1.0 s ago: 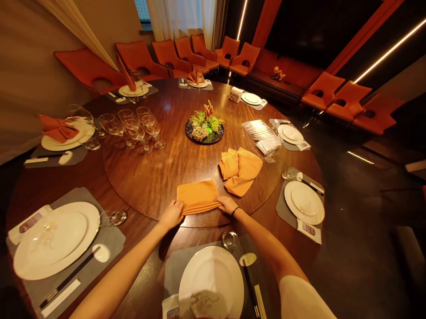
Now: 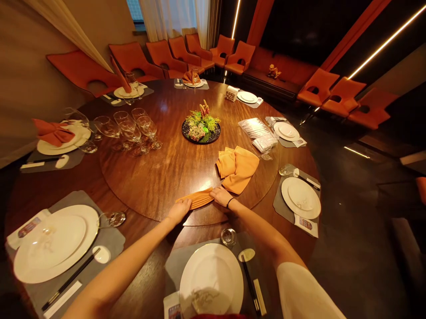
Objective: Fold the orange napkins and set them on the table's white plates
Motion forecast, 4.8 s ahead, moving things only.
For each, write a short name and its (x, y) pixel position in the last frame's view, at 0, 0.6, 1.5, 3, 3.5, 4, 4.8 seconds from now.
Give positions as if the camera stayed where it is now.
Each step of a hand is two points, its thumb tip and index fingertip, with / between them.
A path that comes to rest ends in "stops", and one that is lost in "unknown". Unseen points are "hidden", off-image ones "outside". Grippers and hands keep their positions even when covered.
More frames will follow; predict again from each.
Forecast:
orange cloth napkin: (199, 198) (192, 196) (193, 212) (192, 211) (187, 237) (43, 317) (42, 236)
left hand: (187, 206)/(190, 204) (188, 202)/(181, 191) (187, 217)/(189, 208) (192, 217)/(190, 217) (191, 243)/(191, 239) outside/(24, 307) (38, 253)/(12, 241)
right hand: (213, 198)/(210, 197) (190, 210)/(186, 208) (199, 214)/(195, 215) (195, 208)/(196, 203) (191, 253)/(194, 237) (46, 301)/(44, 306) (57, 221)/(56, 226)

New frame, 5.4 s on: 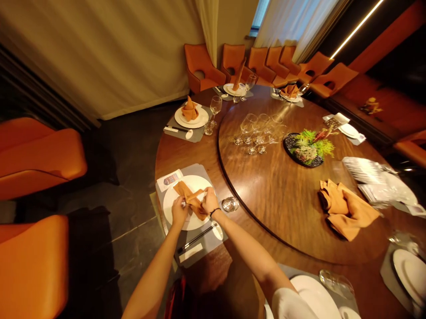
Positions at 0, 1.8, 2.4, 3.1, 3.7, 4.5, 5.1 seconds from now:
orange cloth napkin: (353, 214) hidden (400, 233) outside outside outside hidden
left hand: (188, 203)/(188, 199) (380, 277)/(376, 271) outside outside unknown

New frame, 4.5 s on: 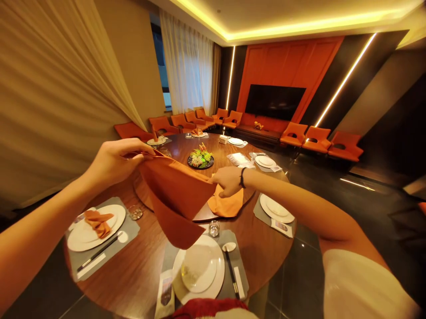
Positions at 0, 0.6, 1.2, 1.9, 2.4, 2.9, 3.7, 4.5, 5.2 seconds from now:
orange cloth napkin: (177, 195) (150, 200) (178, 183) (190, 148) (191, 189) (191, 195) (191, 196) (192, 199) (191, 193)
orange cloth napkin: (226, 204) (226, 204) (226, 204) (226, 204) (226, 204) (223, 184) stops
left hand: (150, 156)/(154, 154) (132, 142)/(135, 142) unknown
right hand: (221, 196)/(213, 189) (207, 199)/(194, 176) (210, 144)/(224, 151) (211, 145)/(209, 146) (207, 206)/(202, 207) (209, 186)/(210, 187) (196, 168)/(197, 170) (193, 181)/(192, 176) (208, 212)/(205, 213)

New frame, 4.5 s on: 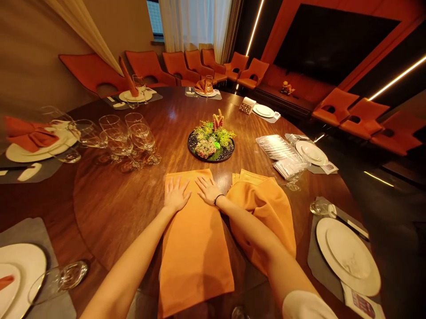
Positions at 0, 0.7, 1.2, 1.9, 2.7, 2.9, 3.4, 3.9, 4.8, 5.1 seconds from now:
orange cloth napkin: (194, 237) (193, 231) (193, 227) (193, 224) (192, 220) (191, 221) (191, 221) (191, 221) (189, 224) (188, 225)
left hand: (191, 192)/(188, 180) outside/(183, 311) (162, 288)/(166, 281) (174, 290)/(175, 278) (164, 263)/(170, 262) (171, 267)/(176, 256) (193, 268)/(194, 257) (192, 267)/(196, 254) (166, 256)/(171, 252) (180, 260)/(176, 248)
right hand: (198, 195)/(196, 182) (232, 294)/(225, 289) (227, 264)/(227, 263) (226, 260)/(219, 258) (227, 240)/(221, 241) (228, 250)/(219, 244) (223, 246)/(222, 231) (220, 253)/(216, 239) (221, 232)/(216, 231) (212, 244)/(209, 232)

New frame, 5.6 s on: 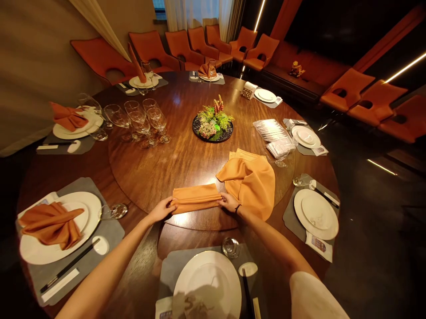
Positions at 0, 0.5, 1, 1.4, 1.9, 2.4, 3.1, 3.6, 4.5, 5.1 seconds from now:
orange cloth napkin: (196, 198) (198, 194) (202, 197) (196, 199) (197, 201) (196, 208) (193, 204) (193, 200) (208, 230) (370, 268)
left hand: (176, 205)/(178, 202) (189, 204)/(189, 200) (181, 204)/(190, 201) (191, 205)/(189, 188) (189, 200)/(189, 190) (192, 214)/(190, 198) (193, 206)/(188, 203) (197, 209)/(198, 208) (213, 233)/(214, 226) (369, 267)/(356, 256)
right hand: (218, 200)/(216, 198) (216, 195)/(212, 192) (217, 194)/(215, 192) (209, 197)/(206, 194) (195, 219)/(193, 213) (203, 208)/(202, 211) (198, 202)/(197, 204) (191, 197)/(193, 194) (262, 244)/(265, 229) (380, 283)/(385, 266)

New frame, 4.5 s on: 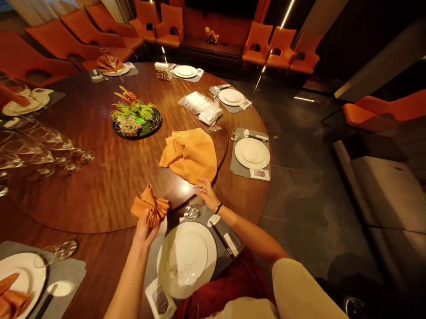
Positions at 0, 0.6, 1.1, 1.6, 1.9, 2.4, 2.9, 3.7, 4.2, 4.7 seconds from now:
orange cloth napkin: (150, 206) (269, 166) (260, 150) stops
orange cloth napkin: (191, 156) (191, 156) (191, 156) (191, 156) (191, 156) (191, 156) (189, 153) (183, 141) outside outside
left hand: (152, 205)/(158, 201) (267, 165)/(263, 164) (258, 153)/(259, 151) (255, 151)/(253, 152) (254, 152)/(254, 152) (239, 156)/(235, 149) unknown
right hand: (197, 191)/(199, 180) (275, 171)/(275, 159) (264, 153)/(263, 147) (268, 157)/(270, 142) (265, 159)/(262, 154) (282, 161)/(278, 156) (239, 183)/(232, 180) outside/(258, 32) unknown

